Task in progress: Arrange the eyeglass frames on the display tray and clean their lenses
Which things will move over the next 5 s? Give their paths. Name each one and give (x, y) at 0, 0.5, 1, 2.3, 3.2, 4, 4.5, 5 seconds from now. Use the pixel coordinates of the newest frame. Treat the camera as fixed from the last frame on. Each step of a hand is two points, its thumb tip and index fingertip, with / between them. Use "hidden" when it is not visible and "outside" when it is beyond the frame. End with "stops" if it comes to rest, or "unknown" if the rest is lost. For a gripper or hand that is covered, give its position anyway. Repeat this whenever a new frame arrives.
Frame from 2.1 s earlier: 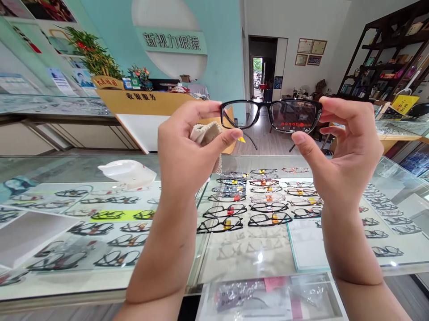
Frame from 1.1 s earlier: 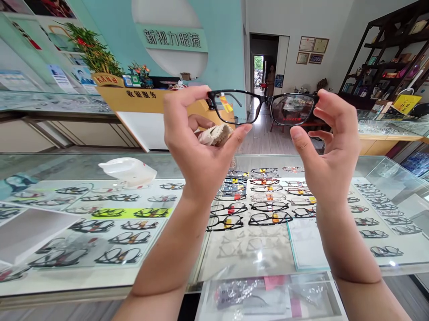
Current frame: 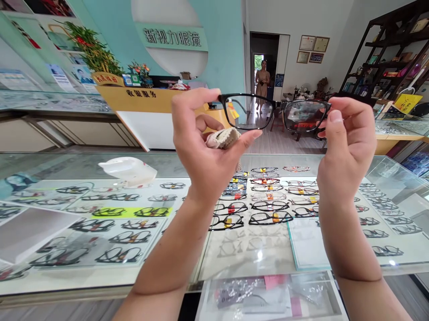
black-framed eyeglasses: (278, 112) (278, 113) (278, 113) (277, 112) (272, 130) (231, 294) (190, 244) (166, 293)
beige cleaning cloth: (223, 138) (224, 138) (225, 137) (226, 136) (224, 156) outside (131, 313) outside
white drawer with supplies: (269, 299) (269, 299) (269, 299) (269, 299) (269, 299) (269, 299) (269, 303) outside
right hand: (331, 117)/(327, 103) (337, 116)/(332, 110) (337, 115)/(330, 112) (332, 110)/(321, 105) (338, 130)/(319, 123) (322, 276)/(298, 251) outside outside

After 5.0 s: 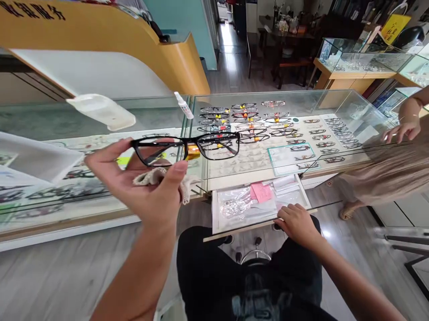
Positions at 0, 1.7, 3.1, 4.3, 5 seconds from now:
black-framed eyeglasses: (188, 148) outside (251, 301) outside outside
beige cleaning cloth: (160, 180) outside outside outside outside
white drawer with supplies: (258, 203) (266, 233) (264, 245) stops
left hand: (186, 162)/(124, 150) outside (243, 320)/(189, 307) (254, 318)/(262, 296) outside/(263, 309)
right hand: (274, 217)/(280, 219) (291, 262)/(288, 253) (303, 281)/(274, 282) outside outside

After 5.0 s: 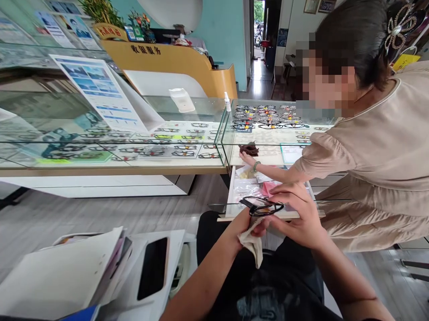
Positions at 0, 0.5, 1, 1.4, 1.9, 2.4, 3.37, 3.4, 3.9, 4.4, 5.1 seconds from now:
black-framed eyeglasses: (261, 206) (259, 202) (255, 202) (250, 198) (268, 194) (281, 199) (290, 199) (290, 198) (290, 195) (288, 192) (287, 140)
beige cleaning cloth: (252, 243) (254, 232) (250, 236) (248, 229) (243, 205) (223, 188) (210, 162) (210, 162) (214, 146) hidden hidden
left hand: (270, 207)/(263, 216) (263, 209)/(261, 211) (256, 207)/(255, 213) (252, 202)/(254, 205) (258, 199)/(258, 203) (236, 183)/(233, 188) (219, 150)/(215, 157) (219, 150)/(216, 156) (220, 144)/(217, 144) (219, 138)/(212, 141) (218, 140)/(211, 144)
right hand: (265, 211)/(267, 202) (265, 207)/(265, 203) (262, 206)/(260, 207) (257, 202)/(256, 205) (274, 202)/(272, 203) (284, 209)/(285, 212) (292, 209)/(293, 212) (292, 209)/(293, 211) (292, 206)/(294, 208) (291, 204)/(293, 205) (293, 140)/(290, 142)

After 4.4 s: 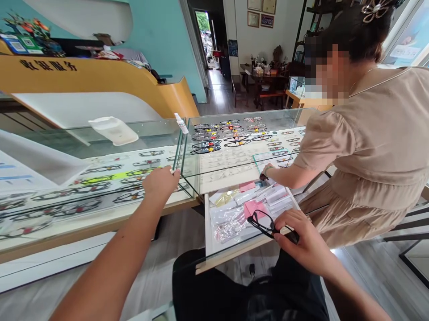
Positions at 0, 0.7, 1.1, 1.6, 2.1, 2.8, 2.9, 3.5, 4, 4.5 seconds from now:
black-framed eyeglasses: (269, 226) (256, 160) (256, 124) (253, 122) (252, 123) (252, 121) (252, 121) (253, 125) stops
left hand: (178, 168)/(170, 172) (177, 170)/(170, 176) (174, 171)/(168, 175) (172, 174)/(164, 176) (171, 174)/(164, 177) (174, 172)/(167, 174) (174, 172)/(167, 173) (172, 174)/(165, 176) (172, 176)/(165, 177) (174, 173)/(167, 173)
right hand: (276, 232)/(278, 234) (263, 158)/(260, 159) (259, 120)/(258, 121) (256, 121)/(255, 122) (257, 123)/(256, 124) (254, 139)/(255, 142) (257, 130)/(258, 132) (250, 126)/(251, 121) (250, 123)/(251, 119) (249, 116)/(245, 117)

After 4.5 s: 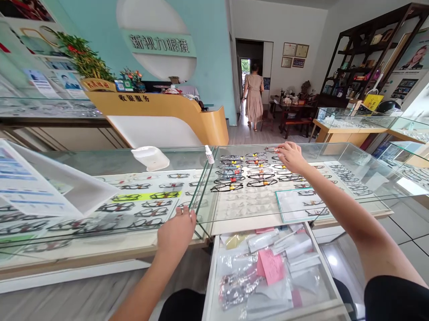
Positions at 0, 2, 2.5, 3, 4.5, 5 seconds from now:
clear pink eyeglasses: (285, 150) (314, 163) (317, 166) (318, 167) (261, 181) (261, 184)
right hand: (278, 153)/(274, 152) (312, 172)/(313, 163) (314, 178)/(317, 166) (314, 176)/(317, 167) (266, 196)/(256, 184) (269, 202)/(257, 192)

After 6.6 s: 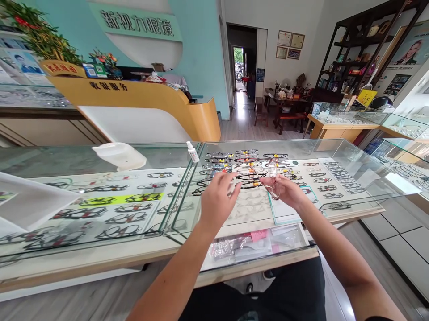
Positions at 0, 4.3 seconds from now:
beige cleaning cloth: (231, 188) (179, 198)
right hand: (274, 178)/(275, 182) (284, 181)/(280, 185)

